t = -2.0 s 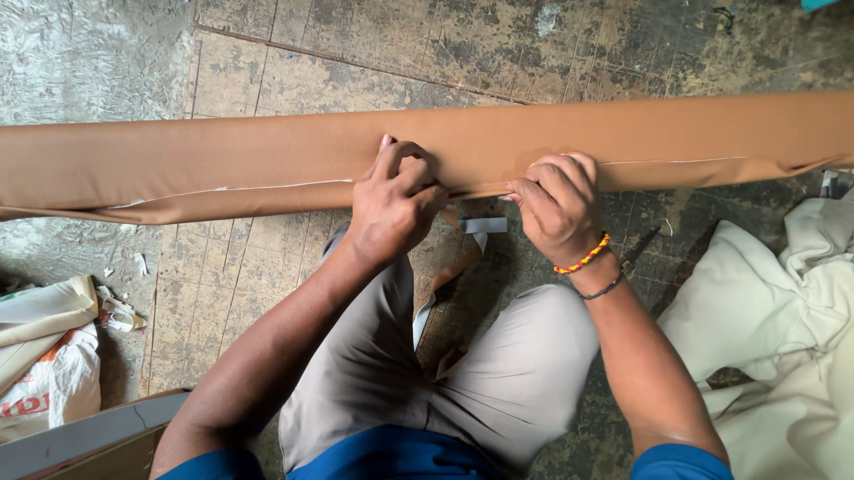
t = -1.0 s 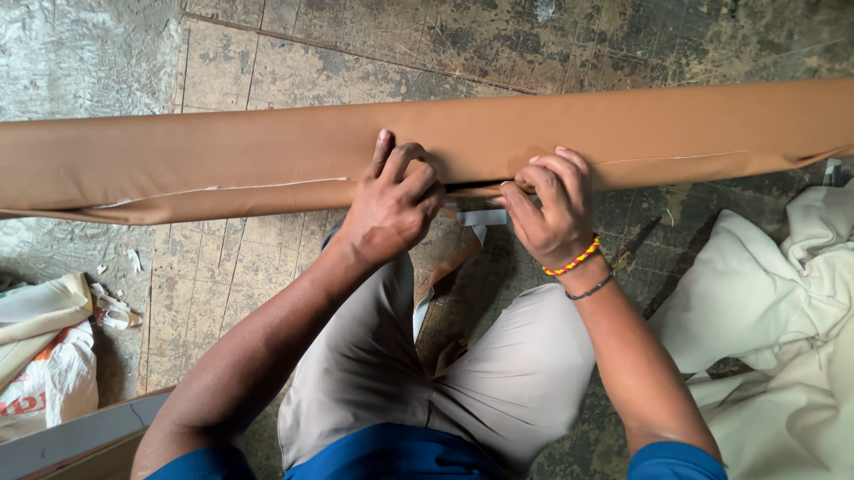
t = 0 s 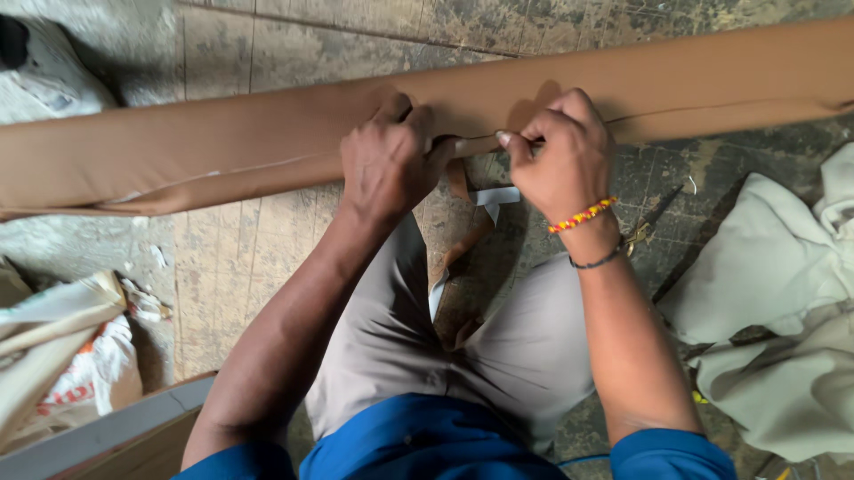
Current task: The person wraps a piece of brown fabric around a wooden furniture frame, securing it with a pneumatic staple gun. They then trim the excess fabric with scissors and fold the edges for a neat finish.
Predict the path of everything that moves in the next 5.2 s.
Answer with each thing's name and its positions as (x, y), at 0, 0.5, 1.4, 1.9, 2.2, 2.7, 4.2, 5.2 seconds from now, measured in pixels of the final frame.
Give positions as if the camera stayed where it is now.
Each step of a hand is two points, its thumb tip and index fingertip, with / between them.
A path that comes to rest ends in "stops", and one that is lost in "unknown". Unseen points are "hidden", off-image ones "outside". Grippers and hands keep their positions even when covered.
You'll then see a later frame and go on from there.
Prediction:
wooden frame wrapped in brown fabric: (434, 120) (481, 116) (453, 141) (444, 155) (452, 159) (453, 161) (405, 87) (457, 136)
blue pneumatic staple gun: hidden hidden (581, 361) (599, 380) (740, 396) (545, 279) hidden (593, 350)
left hand: (452, 145)/(435, 121) (439, 166)/(480, 142) (456, 190)/(496, 172) (463, 201)/(504, 186) (464, 206)/(504, 189) (465, 203)/(505, 188) (358, 150)/(355, 32) (620, 181)/(646, 145)
right hand: (505, 138)/(531, 142) (503, 143)/(532, 113) (508, 342)/(511, 347) (589, 373)/(584, 369) (677, 442)/(685, 422) (521, 312)/(519, 323) (535, 332)/(541, 321) (748, 136)/(756, 123)

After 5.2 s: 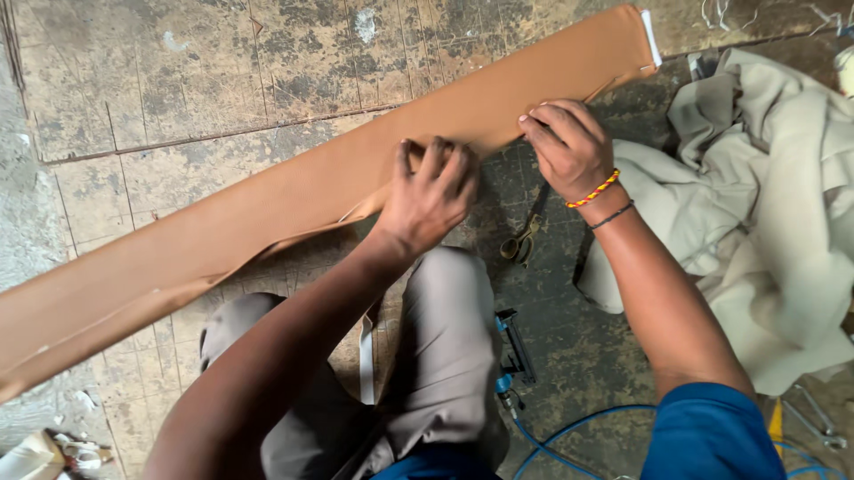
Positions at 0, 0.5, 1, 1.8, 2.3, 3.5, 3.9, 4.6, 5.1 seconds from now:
wooden frame wrapped in brown fabric: (287, 207) (291, 201) (304, 192) (305, 189) (298, 189) (297, 190) (301, 189) (306, 184) (306, 184)
left hand: (455, 195)/(460, 160) (458, 188)/(457, 170) (459, 183)/(455, 149) (461, 182)/(458, 168) (460, 184)/(453, 162) (459, 183)/(457, 169) (458, 186)/(450, 171) (458, 164)/(451, 163) (462, 141)/(441, 144)
right hand: (530, 128)/(524, 118) (526, 143)/(525, 139) (505, 153)/(501, 129) (516, 149)/(518, 138) (508, 147)/(507, 133) (506, 152)/(504, 143) (508, 149)/(505, 142) (515, 134)/(519, 136) (506, 129)/(518, 133)

